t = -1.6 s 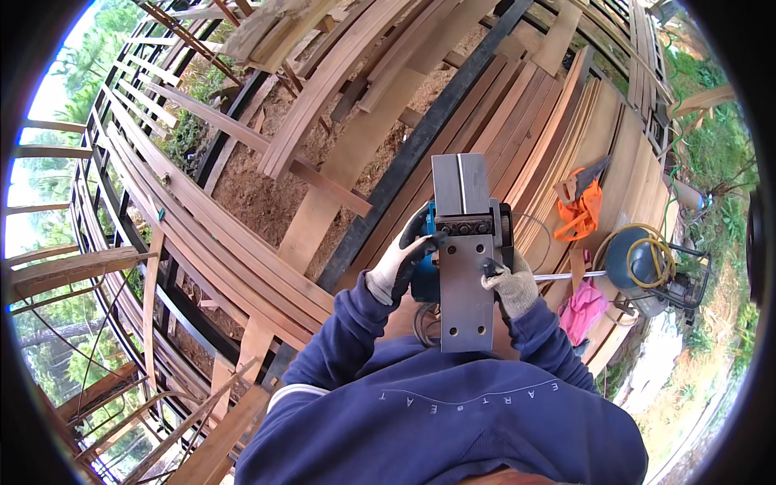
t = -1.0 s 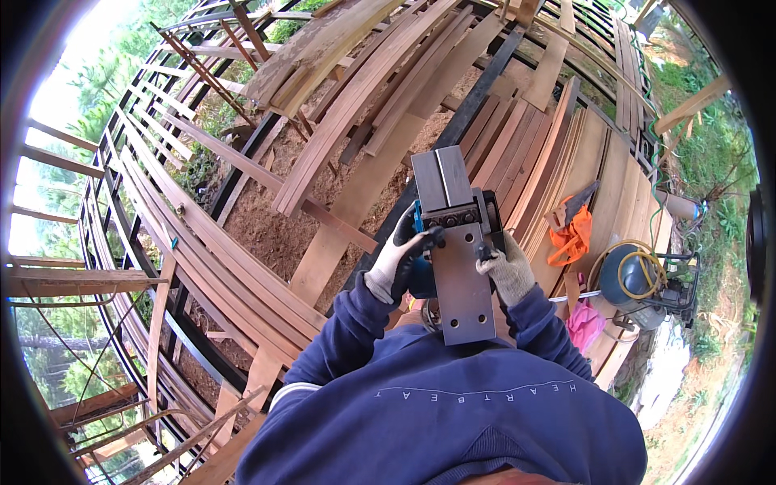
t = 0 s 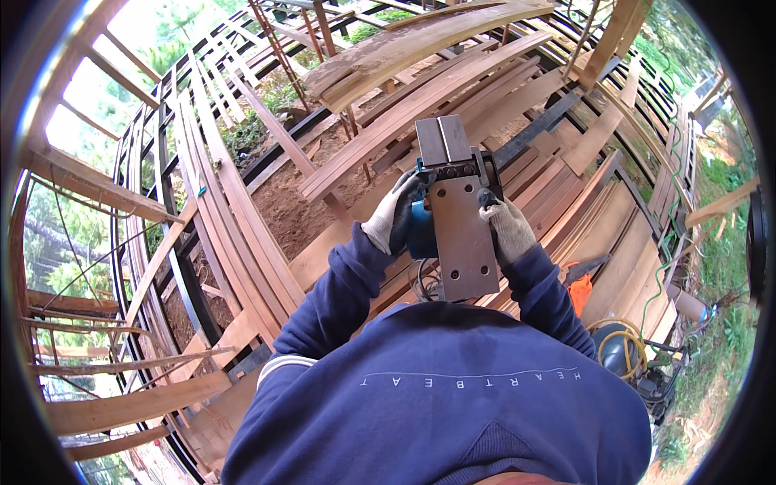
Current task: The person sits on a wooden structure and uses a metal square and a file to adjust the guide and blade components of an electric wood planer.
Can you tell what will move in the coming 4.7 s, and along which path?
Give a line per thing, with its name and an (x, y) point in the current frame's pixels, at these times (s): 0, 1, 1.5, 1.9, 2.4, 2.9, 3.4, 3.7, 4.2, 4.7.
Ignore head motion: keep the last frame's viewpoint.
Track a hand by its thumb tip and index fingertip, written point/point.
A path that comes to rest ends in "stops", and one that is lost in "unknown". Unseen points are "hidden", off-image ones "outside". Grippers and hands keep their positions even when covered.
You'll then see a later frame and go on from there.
blue electric wood planer: (455, 209) hidden hidden hidden hidden (144, 225) (158, 219) (178, 207) (181, 204) (141, 198)
metal try square with teal handle: (200, 187) (200, 187) (200, 187) (200, 187) (200, 187) (200, 187) (200, 187) (200, 187) (201, 185) (143, 167)
right hand: (485, 205)/(475, 199) (377, 323)/(384, 323) (375, 146)/(376, 143) (375, 218)/(379, 218) (316, 212)/(321, 215) (261, 203)/(267, 208) (210, 179)/(216, 175) (211, 193)/(213, 189) (207, 194)/(211, 190) (150, 169)/(156, 173)

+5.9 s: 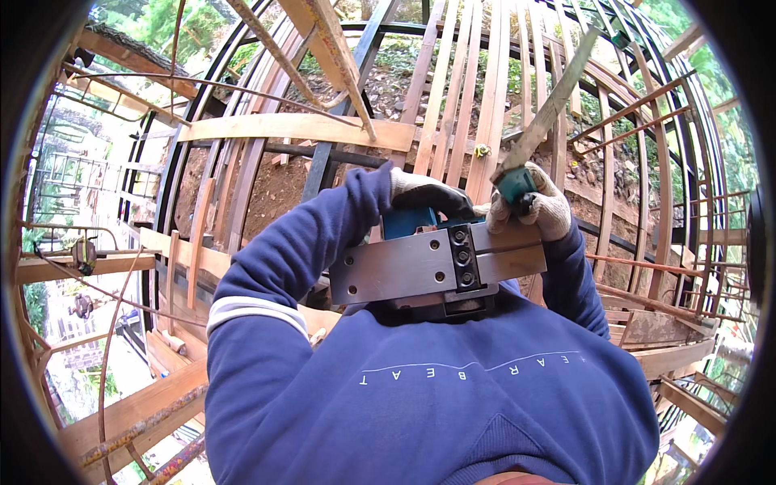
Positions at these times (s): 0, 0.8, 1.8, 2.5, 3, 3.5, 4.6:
blue electric wood planer: (436, 261) (433, 269) (433, 243) hidden hidden (432, 293) (435, 269)
metal try square with teal handle: (533, 133) (529, 163) (609, 157) (436, 193) (417, 237) (401, 248) (400, 249)
left hand: (463, 208)/(474, 216) (359, 196)/(393, 204) (371, 208)/(425, 205) unknown
right hand: (525, 200)/(504, 179) (540, 229)/(513, 200) (551, 175)/(546, 151) (578, 174)/(554, 149) (516, 165)/(493, 143) (502, 175)/(475, 153) (476, 217)/(440, 201)

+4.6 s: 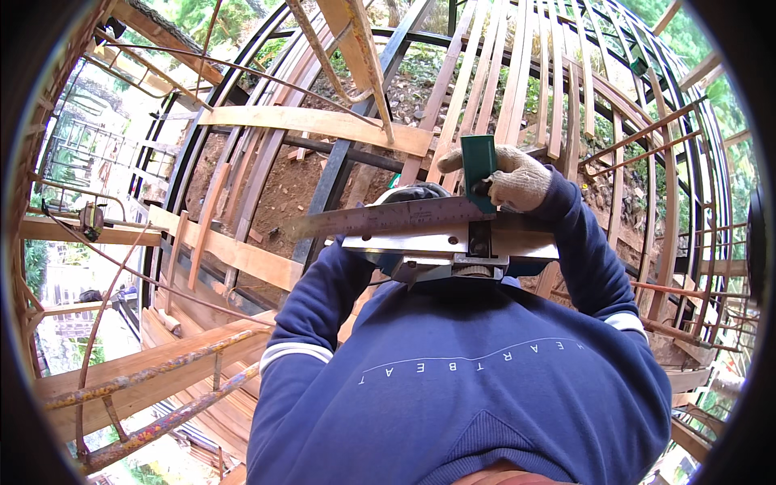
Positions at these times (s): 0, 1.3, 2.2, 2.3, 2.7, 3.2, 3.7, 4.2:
blue electric wood planer: (446, 250) (487, 244) (471, 221) (471, 220) (474, 215) stops
metal try square with teal handle: (418, 213) (485, 207) (473, 197) (471, 197) (470, 196) (464, 196) stops
left hand: (431, 214)/(447, 203) (459, 184)/(473, 192) (457, 181)/(459, 194) (451, 181)/(454, 189) (459, 202)/(464, 190) (472, 233)/(478, 221) stops
right hand: (490, 194)/(457, 177) (534, 220)/(514, 212) (499, 207)/(491, 205) (498, 208)/(491, 204) (497, 206)/(488, 202) (489, 202)/(482, 201) stops

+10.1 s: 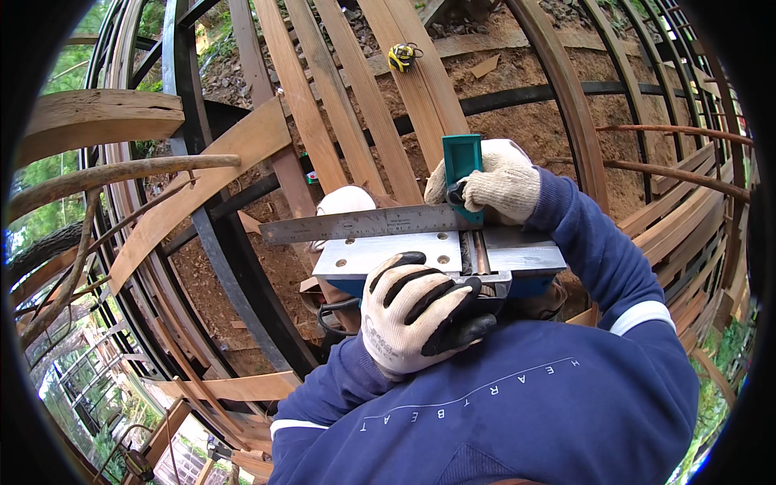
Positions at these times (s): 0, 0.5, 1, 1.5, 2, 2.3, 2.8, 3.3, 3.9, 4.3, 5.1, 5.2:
metal try square with teal handle: (392, 222) (391, 214) (401, 210) (385, 231) (385, 240) (386, 240) (387, 244) (386, 241) (381, 238) stops
left hand: (478, 322)/(468, 288) (478, 315)/(464, 276) (478, 316)/(469, 289) (471, 317)/(461, 291) (467, 309)/(455, 291) (468, 309)/(455, 290) (460, 308)/(449, 287) (440, 305)/(440, 280) (444, 306)/(445, 266) (442, 301)/(451, 263) stops
right hand: (465, 189)/(444, 189) (459, 182)/(438, 183) (467, 182)/(454, 182) (475, 189)/(443, 185) (478, 204)/(440, 195) (479, 206)/(440, 196) (477, 205)/(440, 197) (473, 200)/(438, 195) (469, 198)/(437, 195) (454, 194)/(443, 199) stops

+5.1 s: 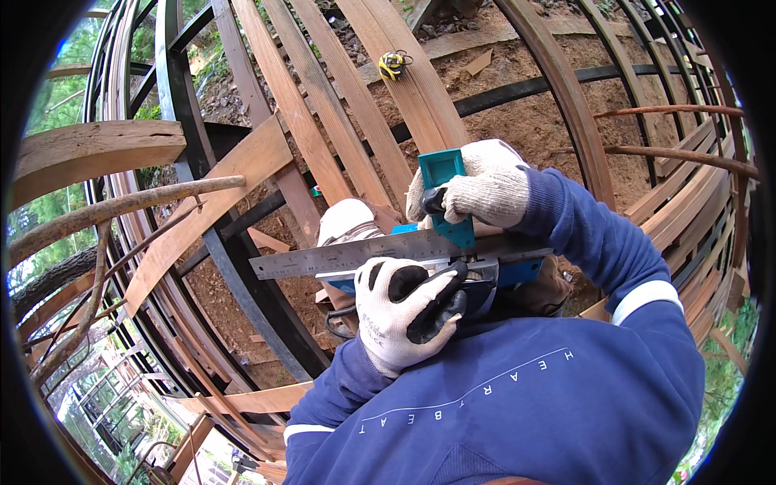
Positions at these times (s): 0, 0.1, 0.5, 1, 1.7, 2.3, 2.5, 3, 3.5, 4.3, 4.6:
blue electric wood planer: (439, 274) (439, 274) (439, 275) (439, 277) (440, 269) (419, 280) (417, 307) (566, 387) (673, 423) (649, 477) (654, 455)
metal try square with teal handle: (381, 252) (381, 252) (380, 253) (380, 256) (423, 125) (531, 165) (594, 213) hidden outside outside outside
left hand: (440, 311)/(449, 273) (441, 312)/(449, 273) (443, 319)/(443, 277) (443, 318)/(446, 280) (374, 307)/(387, 222) (338, 311)/(388, 251) (290, 316)/(386, 243) outside/(580, 296) (682, 427)/(687, 330) (668, 459)/(673, 422) (668, 450)/(667, 422)
right hand: (442, 205)/(435, 202) (442, 206)/(436, 200) (442, 211)/(447, 200) (453, 210)/(457, 209) (506, 149)/(487, 126) (549, 199)/(539, 195) (598, 252)/(588, 241) (712, 388)/(719, 378) outside outside outside

